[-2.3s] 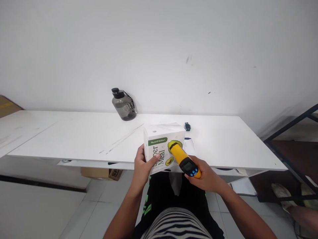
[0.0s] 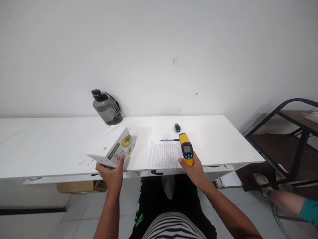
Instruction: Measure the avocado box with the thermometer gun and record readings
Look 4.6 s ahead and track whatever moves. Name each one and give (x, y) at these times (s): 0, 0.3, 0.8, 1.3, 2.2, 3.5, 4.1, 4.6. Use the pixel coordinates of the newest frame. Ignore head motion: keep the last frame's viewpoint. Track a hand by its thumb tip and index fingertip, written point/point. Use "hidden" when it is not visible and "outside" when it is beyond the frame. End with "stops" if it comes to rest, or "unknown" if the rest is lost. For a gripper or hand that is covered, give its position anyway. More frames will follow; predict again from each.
white avocado Super Meal box: (113, 149) (113, 148) (113, 148) (114, 146) (117, 140) stops
yellow thermometer gun: (186, 149) (190, 144) (193, 139) (193, 138) (197, 142) stops
blue pen: (170, 140) (170, 140) (170, 140) (170, 140) (187, 133) (187, 144) stops
left hand: (124, 156)/(103, 157) (124, 156)/(104, 157) (124, 156)/(104, 157) (124, 155)/(103, 158) (187, 171)/(184, 155) (179, 164)/(184, 156) stops
right hand: (181, 158)/(183, 153) (188, 153)/(193, 141) (194, 146)/(196, 139) (192, 143)/(194, 137) (184, 136)/(183, 135) (179, 143)/(179, 148) stops

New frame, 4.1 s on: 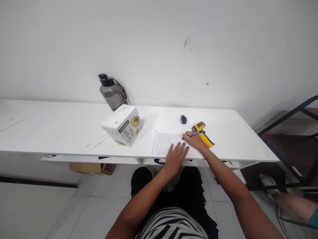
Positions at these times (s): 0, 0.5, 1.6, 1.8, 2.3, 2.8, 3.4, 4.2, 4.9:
blue pen: (193, 135) (192, 135) (193, 135) (193, 135) (193, 135) (194, 138) (190, 136) (182, 136) (184, 137)
right hand: (184, 134)/(184, 139) (184, 135)/(184, 140) (185, 134)/(185, 139) (185, 134)/(185, 139) (185, 134)/(186, 139) (184, 132)/(183, 132) (184, 131)/(184, 127) (185, 131)/(185, 125) (187, 132)/(186, 125)

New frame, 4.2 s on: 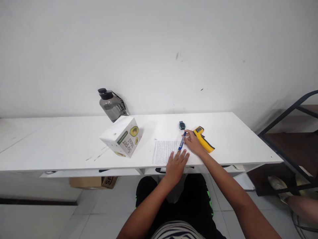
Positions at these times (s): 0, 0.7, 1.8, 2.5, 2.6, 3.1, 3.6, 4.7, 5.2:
white avocado Super Meal box: (121, 136) (121, 136) (121, 136) (121, 136) (121, 136) (121, 136) (121, 136) (129, 145) (144, 160)
yellow thermometer gun: (202, 139) (202, 139) (202, 139) (202, 139) (202, 139) (202, 139) (202, 139) (183, 153) (176, 170)
blue pen: (182, 142) (184, 143) (184, 143) (185, 143) (185, 142) (182, 143) (177, 137) (179, 143) (179, 143)
left hand: (183, 163)/(189, 154) (183, 163)/(189, 154) (183, 163)/(189, 154) (182, 163)/(187, 152) (182, 163)/(187, 152) (182, 163)/(186, 152) (183, 166)/(180, 150) (121, 150)/(115, 143) (138, 165)/(128, 148)
right hand: (184, 138)/(184, 131) (186, 138)/(184, 131) (185, 139)/(184, 131) (186, 138)/(184, 130) (186, 138)/(184, 131) (186, 137)/(183, 132) (185, 137)/(184, 134) (184, 163)/(183, 158) (176, 187)/(172, 172)

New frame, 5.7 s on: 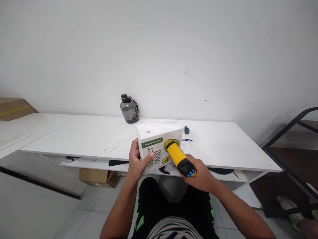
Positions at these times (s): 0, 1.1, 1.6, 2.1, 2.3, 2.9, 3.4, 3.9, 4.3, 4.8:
white avocado Super Meal box: (158, 147) (141, 138) (138, 138) (138, 136) (138, 135) (139, 135) (140, 135) (138, 131) stops
yellow thermometer gun: (181, 159) (187, 153) (186, 154) (185, 153) (184, 153) (203, 140) (210, 144) (206, 143) stops
blue pen: (186, 140) (186, 140) (186, 140) (186, 140) (186, 140) (186, 140) (186, 140) (194, 125) (198, 137) (192, 136)
left hand: (153, 153)/(144, 139) (146, 145)/(130, 141) (145, 145)/(128, 143) (145, 144)/(128, 141) (145, 144)/(127, 141) (144, 143)/(128, 138) (143, 141)/(127, 137) (187, 151)/(185, 139) (188, 154)/(189, 140) (188, 154)/(188, 140)
right hand: (182, 175)/(178, 162) (185, 162)/(184, 154) (183, 161)/(183, 153) (182, 158)/(182, 153) (182, 158)/(182, 152) (201, 145)/(206, 139) (195, 141)/(196, 139) (193, 131)/(193, 131) (192, 134)/(189, 140) (185, 139)/(187, 144)

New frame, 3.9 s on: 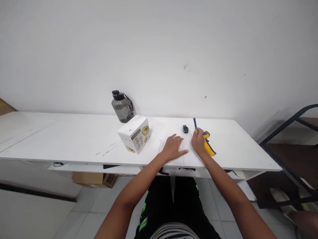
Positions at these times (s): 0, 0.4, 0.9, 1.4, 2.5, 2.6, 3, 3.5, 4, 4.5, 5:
blue pen: (195, 126) (201, 140) (194, 139) (194, 140) (194, 139) (194, 139) (194, 139) (194, 139) (194, 139) (196, 138) (197, 138)
right hand: (194, 132)/(193, 132) (193, 136)/(190, 142) (185, 140)/(188, 146) (185, 142)/(188, 146) (186, 140)/(190, 146) (186, 140)/(190, 146) (186, 140)/(190, 145) (187, 140)/(191, 145) (187, 140)/(191, 145) (189, 135)/(187, 142) (192, 134)/(187, 141)

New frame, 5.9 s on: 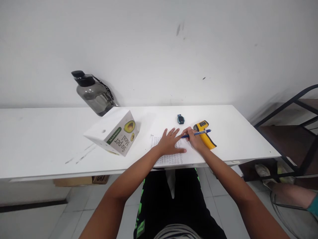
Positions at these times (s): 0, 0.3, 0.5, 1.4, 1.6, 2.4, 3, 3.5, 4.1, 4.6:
right hand: (189, 127)/(182, 135) (189, 127)/(182, 135) (188, 127)/(183, 135) (186, 126)/(184, 134) (186, 126)/(185, 133) (187, 126)/(184, 132) (190, 125)/(184, 129) (191, 126)/(184, 128) (188, 126)/(183, 129) (187, 127)/(182, 130)

